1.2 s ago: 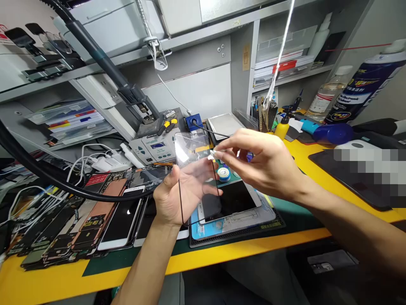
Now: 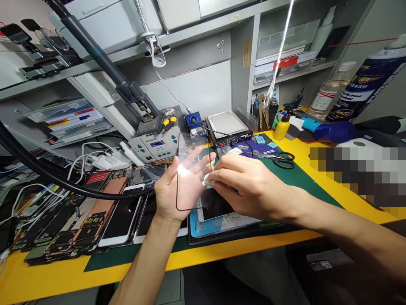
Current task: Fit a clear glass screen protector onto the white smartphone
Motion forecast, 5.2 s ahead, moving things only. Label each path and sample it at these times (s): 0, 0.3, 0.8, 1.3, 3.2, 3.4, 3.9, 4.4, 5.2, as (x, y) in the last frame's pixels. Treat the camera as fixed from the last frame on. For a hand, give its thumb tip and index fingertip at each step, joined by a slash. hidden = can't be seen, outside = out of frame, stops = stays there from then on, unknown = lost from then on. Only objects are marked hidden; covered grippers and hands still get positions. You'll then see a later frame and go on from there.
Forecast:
clear glass screen protector with black border: (193, 169) (188, 165) (176, 171) (173, 180) (200, 206) (198, 205) (196, 197) (189, 192) (188, 189)
crumpled white wet wipe: (207, 180) (205, 191) (233, 224) (258, 187) (272, 187) stops
small white dry cloth: (296, 123) (296, 123) (296, 123) (296, 123) (296, 123) (296, 123) (296, 123) (295, 110) (227, 157)
left hand: (177, 155)/(201, 149) (171, 152)/(194, 148) (155, 157)/(184, 146) (148, 165)/(186, 150) (185, 203)/(225, 176) (179, 194)/(217, 172) (173, 177)/(207, 157) (165, 171)/(200, 154) (171, 168)/(203, 157)
right hand: (217, 180)/(211, 184) (214, 193)/(211, 197) (235, 228)/(233, 229) (254, 185)/(260, 189) (307, 188)/(305, 190) (322, 186)/(320, 187) (326, 114)/(329, 110) (294, 104)/(297, 104) (228, 160)/(223, 154)

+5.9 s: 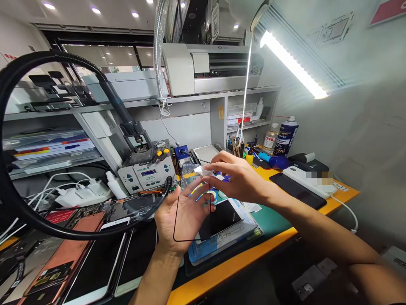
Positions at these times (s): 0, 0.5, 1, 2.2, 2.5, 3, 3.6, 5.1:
clear glass screen protector with black border: (193, 206) (195, 202) (189, 200) (187, 200) (185, 198) (188, 198) (186, 198) (185, 201)
small white dry cloth: (203, 171) (204, 172) (201, 196) (187, 189) (177, 223) (191, 169) (180, 183) (175, 178)
left hand: (181, 185)/(202, 178) (182, 184)/(203, 178) (182, 184)/(196, 175) (179, 185)/(189, 181) (176, 186)/(190, 179) (177, 184)/(192, 177) (175, 187)/(185, 182) (174, 185)/(185, 178)
right hand: (208, 177)/(204, 172) (212, 174)/(207, 178) (209, 198)/(206, 207) (196, 190)/(193, 195) (195, 228)/(188, 234) (197, 169)/(194, 173) (188, 187)/(185, 191) (184, 179)/(180, 183)

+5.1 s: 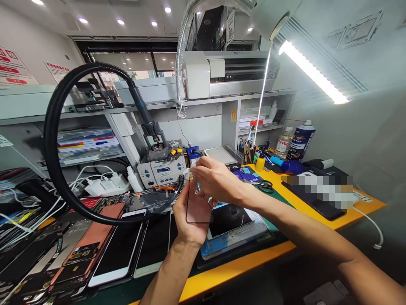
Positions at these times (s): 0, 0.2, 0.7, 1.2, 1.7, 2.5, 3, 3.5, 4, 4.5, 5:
clear glass screen protector with black border: (200, 197) (199, 193) (196, 191) (195, 194) (198, 193) (192, 192) (187, 193) (187, 192) (193, 193) (197, 197) (197, 198)
small white dry cloth: (189, 175) (187, 179) (181, 200) (195, 181) (208, 164) (199, 184) (200, 215) (227, 237) (225, 179) (199, 159) (197, 163)
left hand: (189, 181)/(200, 175) (188, 183)/(197, 178) (184, 184)/(196, 174) (185, 179)/(197, 170) (186, 179)/(204, 173) (180, 180)/(196, 174) (175, 181)/(192, 175) (174, 179)/(192, 173) (183, 179)/(200, 174) (189, 179)/(203, 171) (191, 180)/(203, 172)
right hand: (199, 176)/(195, 180) (196, 184)/(194, 187) (196, 207)/(194, 211) unknown

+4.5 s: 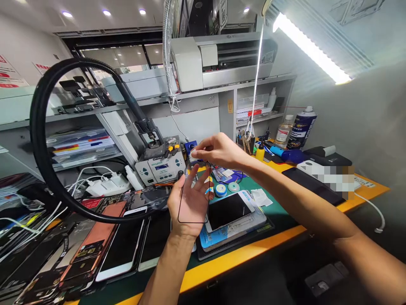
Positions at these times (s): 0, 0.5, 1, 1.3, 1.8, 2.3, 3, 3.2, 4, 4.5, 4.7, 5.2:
small white dry cloth: (194, 154) (193, 158) (207, 161) (220, 158) (198, 160) (206, 166) (213, 163) (204, 163) (202, 163) (203, 169) (217, 179) (212, 166)
left hand: (186, 175)/(199, 166) (187, 176)/(199, 167) (185, 176)/(197, 165) (186, 175)/(199, 166) (194, 175)/(208, 168) stops
right hand: (192, 155)/(194, 158) (193, 159)/(196, 161) (207, 161)/(211, 164) (218, 160)/(222, 162) (203, 158)/(201, 161) (212, 167)/(208, 173) (214, 166)/(213, 167) (205, 164)/(205, 165) (206, 165)/(205, 168) (213, 179)/(212, 181) (226, 187)/(221, 190) (214, 162)/(212, 164)

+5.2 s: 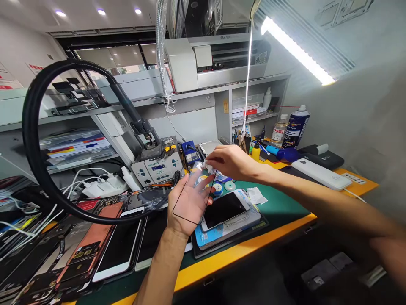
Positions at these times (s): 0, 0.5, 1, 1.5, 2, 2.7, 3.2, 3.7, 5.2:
small white dry cloth: (207, 166) (199, 164) (193, 169) (183, 189) (170, 239) (193, 163) (189, 175) (183, 210) (190, 199)
left hand: (190, 175)/(204, 169) (191, 174)/(204, 169) (189, 176)/(199, 173) (185, 177)/(193, 172) unknown
right hand: (209, 162)/(207, 164) (204, 163)/(205, 168) (201, 173)/(201, 176) (192, 192)/(190, 196) (189, 228)/(182, 234) (197, 164)/(197, 167) (197, 179)/(195, 183) (197, 214)/(190, 219) (202, 202)/(197, 209)

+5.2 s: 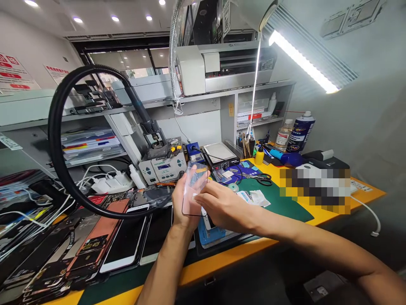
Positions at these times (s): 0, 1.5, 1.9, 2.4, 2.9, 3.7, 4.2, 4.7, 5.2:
clear glass screen protector with black border: (195, 190) (203, 198) (200, 191) (200, 176) (197, 178) (206, 185) (210, 184) stops
small white dry cloth: (195, 197) (228, 165) (235, 158) (230, 162) (226, 168) (215, 190) (219, 181) (222, 169) (232, 158)
left hand: (188, 175)/(196, 166) (192, 178)/(207, 170) (191, 172)/(207, 166) (186, 161)/(201, 157) (181, 165)/(198, 157) (195, 171)/(212, 171) (199, 173)/(218, 173) (204, 172)/(223, 175) (203, 173)/(219, 175)
right hand: (207, 201)/(201, 208) (228, 161)/(228, 164) (235, 156)/(235, 155) (230, 164)/(230, 163) (227, 172)/(228, 172) (222, 195)/(217, 192) (224, 185)/(227, 187) (225, 171)/(227, 174) (232, 157)/(236, 162)

